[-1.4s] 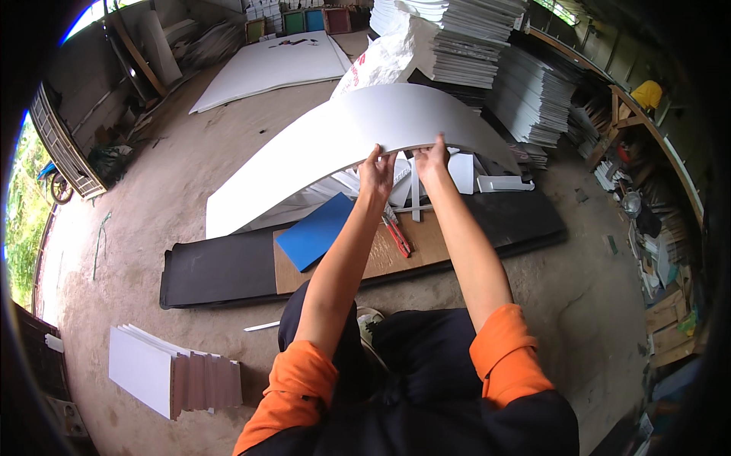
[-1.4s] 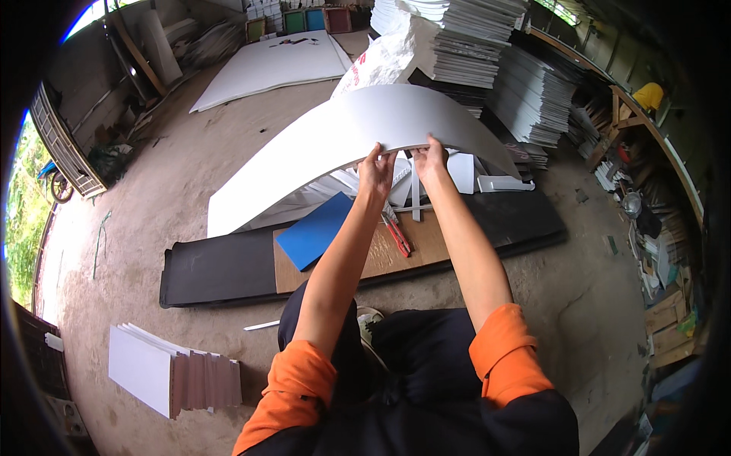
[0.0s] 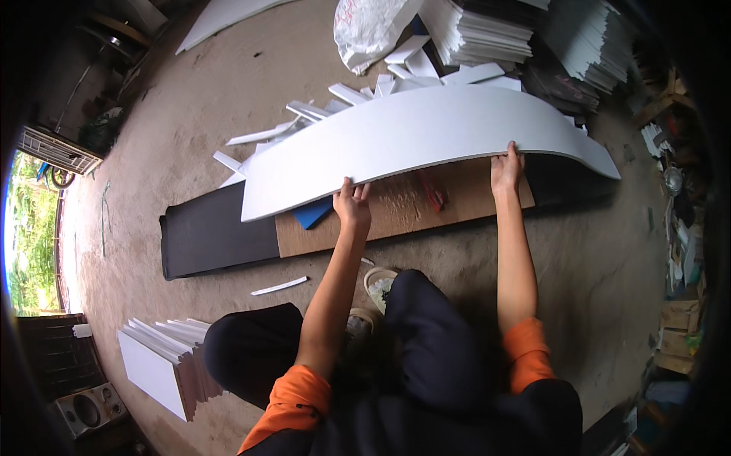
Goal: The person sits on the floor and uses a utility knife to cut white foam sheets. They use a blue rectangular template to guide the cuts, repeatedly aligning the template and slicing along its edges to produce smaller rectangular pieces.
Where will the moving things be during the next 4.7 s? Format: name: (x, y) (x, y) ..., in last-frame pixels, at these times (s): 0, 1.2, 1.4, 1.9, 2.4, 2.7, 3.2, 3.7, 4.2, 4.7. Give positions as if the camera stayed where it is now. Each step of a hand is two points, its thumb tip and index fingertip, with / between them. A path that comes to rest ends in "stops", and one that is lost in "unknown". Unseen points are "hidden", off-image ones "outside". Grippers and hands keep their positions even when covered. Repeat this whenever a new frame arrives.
long white foam sheet: (428, 127) (431, 162) (429, 163) (416, 169) (395, 167) (380, 169) (384, 172) (384, 172) (384, 172) (377, 163)
blue rectangular template: (313, 213) (313, 213) (313, 213) (313, 213) (313, 213) (306, 131) (241, 86) (282, 183) (323, 194) (295, 196)
red utility knife: (432, 192) (488, 229) (483, 209) (387, 171) (392, 183) (392, 183) (392, 183) (394, 184) (397, 184) (465, 169)
left hand: (346, 177)/(345, 178) (378, 196)/(375, 196) (354, 203)/(353, 204) (262, 207)/(244, 205) (278, 193)/(255, 189) (286, 201)/(258, 190) (277, 201)/(254, 189) (264, 209)/(265, 197) (282, 216)/(269, 204) (273, 212)/(267, 203)
right hand: (513, 140)/(511, 138) (495, 239)/(495, 231) (489, 219)/(488, 211) (404, 177)/(402, 173) (371, 133)/(375, 119) (356, 138)/(369, 118) (362, 51)/(372, 45) (375, 152)/(378, 153) (412, 195)/(406, 169) (384, 183)/(398, 159)

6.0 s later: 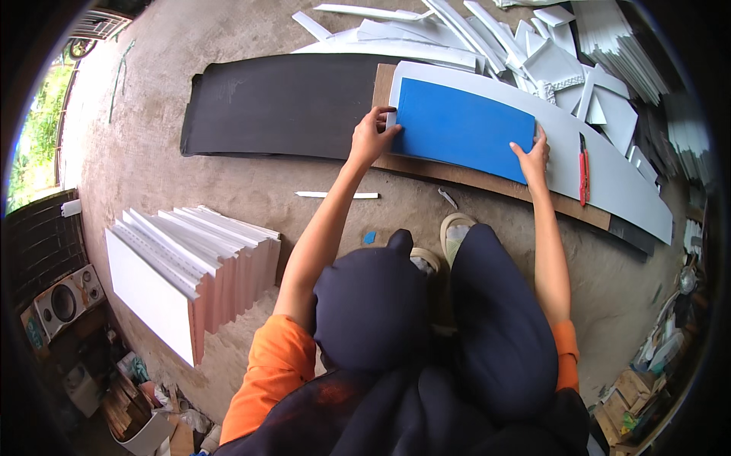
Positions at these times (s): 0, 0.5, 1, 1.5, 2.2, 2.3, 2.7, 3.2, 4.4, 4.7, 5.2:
blue rectangular template: (466, 127) (470, 129) (470, 129) (468, 129) (471, 130) (468, 129) (480, 130) (486, 128) (477, 128) (477, 129) (469, 128)
left hand: (401, 128)/(391, 110) (398, 116)/(385, 92) (389, 126)/(387, 112) (399, 138)/(392, 107) (402, 142)/(398, 108) (402, 151)/(397, 115) (444, 165)/(448, 116) (443, 166)/(447, 117) (505, 180)/(519, 144) (453, 129)/(431, 100) (406, 115)/(391, 95)
right hand: (511, 144)/(540, 126) (556, 162)/(581, 146) (529, 148)/(546, 132) (514, 141)/(533, 127) (516, 142)/(536, 128) (510, 141)/(529, 125) (513, 142)/(535, 125) (522, 141)/(539, 123) (517, 148)/(535, 125) stops

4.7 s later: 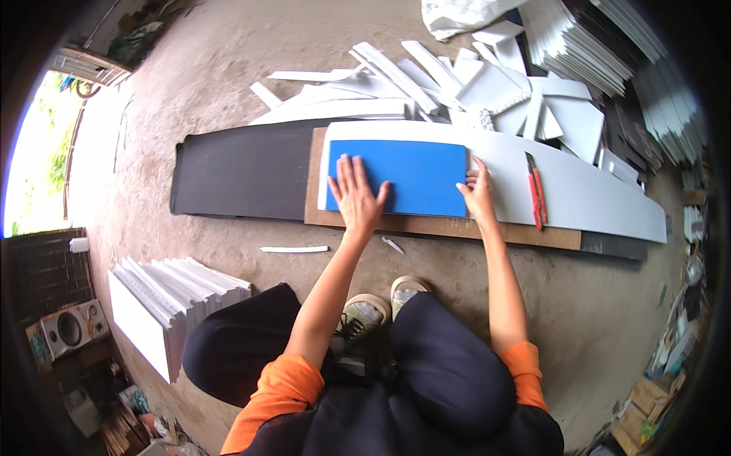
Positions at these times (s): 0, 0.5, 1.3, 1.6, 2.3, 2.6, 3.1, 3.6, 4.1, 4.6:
red utility knife: (536, 193) (536, 193) (536, 193) (533, 182) (583, 179) (635, 245) (620, 303) (528, 211) (475, 170) (467, 162)
left hand: (383, 180)/(356, 157) (343, 173)/(329, 156) (459, 188)/(463, 160) (452, 188)/(460, 167) (565, 161)/(562, 149) (622, 211)/(616, 179) (634, 255)/(628, 225) (509, 175)/(498, 152) (451, 182)/(453, 159) (451, 181)/(453, 156)
right hand: (457, 185)/(474, 157) (462, 185)/(477, 158) (464, 188)/(473, 167) (523, 204)/(541, 189) (567, 199)/(576, 176) (619, 264)/(605, 251) (602, 324)/(635, 271) (520, 210)/(521, 196) (474, 180)/(480, 178) (465, 177)/(474, 169)

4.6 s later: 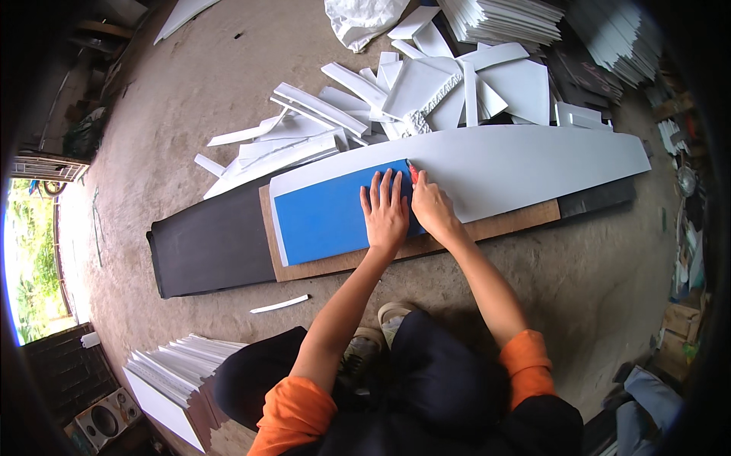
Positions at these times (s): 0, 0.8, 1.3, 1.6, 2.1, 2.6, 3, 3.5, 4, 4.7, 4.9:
blue rectangular template: (346, 211) (346, 211) (346, 211) (346, 211) (346, 211) (352, 212) (347, 213) (339, 183) stops
red utility knife: (413, 176) (415, 176) (425, 215) (427, 232) (429, 246) (441, 211) (435, 206) (425, 185) (429, 187) stops
right hand: (417, 191)/(424, 179) (412, 175)/(418, 177) (426, 222)/(428, 222) (427, 234)/(432, 236) (432, 255)/(436, 251) (425, 217)/(439, 208) (418, 222)/(435, 211) (409, 202)/(423, 188) stops

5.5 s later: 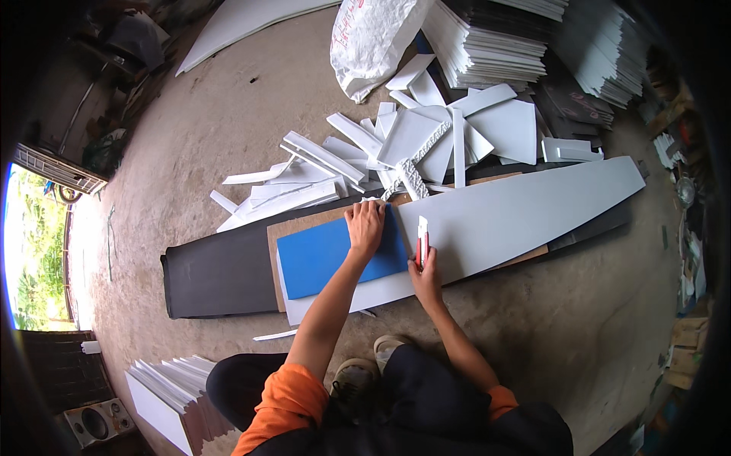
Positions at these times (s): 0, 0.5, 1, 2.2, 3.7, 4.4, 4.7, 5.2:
blue rectangular template: (340, 252) (342, 254) (342, 254) (342, 254) (343, 256) (269, 223) (271, 210) (271, 210)
red utility knife: (423, 244) (415, 223) (404, 223) (404, 222) (440, 254) (350, 209) (360, 199) (454, 231)
left hand: (383, 208)/(375, 208) (387, 204)/(383, 207) (387, 204)/(383, 210) (384, 202)/(381, 211) (394, 228)/(383, 205) (295, 241)/(298, 221) (320, 227)/(317, 211) (390, 236)/(379, 210)
right hand: (412, 260)/(422, 251) (414, 235)/(422, 233) (406, 233)/(412, 230) (406, 232)/(413, 232) (439, 267)/(444, 266) (342, 203)/(348, 201) (357, 189)/(356, 189) (449, 240)/(452, 216)

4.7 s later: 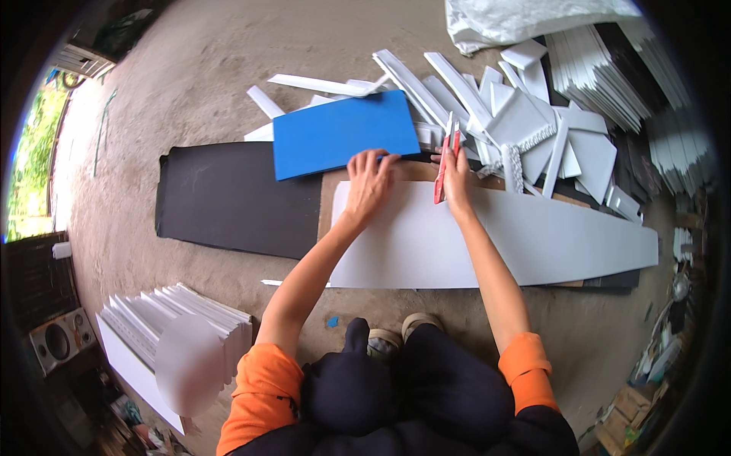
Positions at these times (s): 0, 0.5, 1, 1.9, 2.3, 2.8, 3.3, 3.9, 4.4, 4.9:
long white foam sheet: (485, 237) (498, 228) (508, 197) (511, 198) (515, 198) (510, 205) (507, 203) (499, 209) (493, 198) (508, 184)
red utility knife: (445, 160) (533, 238) (532, 274) (505, 275) (502, 275) (488, 264) (481, 253) (471, 259) (457, 253) (465, 262)
left hand: (389, 175)/(395, 155) (467, 214)/(463, 180) (458, 205)/(471, 177) (475, 218)/(481, 198) (474, 221)/(484, 199) (476, 233)/(484, 222) (490, 237)/(494, 214) (491, 243)/(489, 222) (483, 223)/(480, 205) (464, 184)/(476, 144)
right hand: (449, 148)/(443, 146) (528, 245)/(535, 222) (534, 288)/(527, 286) (495, 297)/(506, 290) (494, 299)/(502, 295) (487, 287)/(490, 278) (482, 275)/(486, 266) (473, 275)/(476, 271) (457, 272)/(461, 268) (466, 283)/(474, 278)

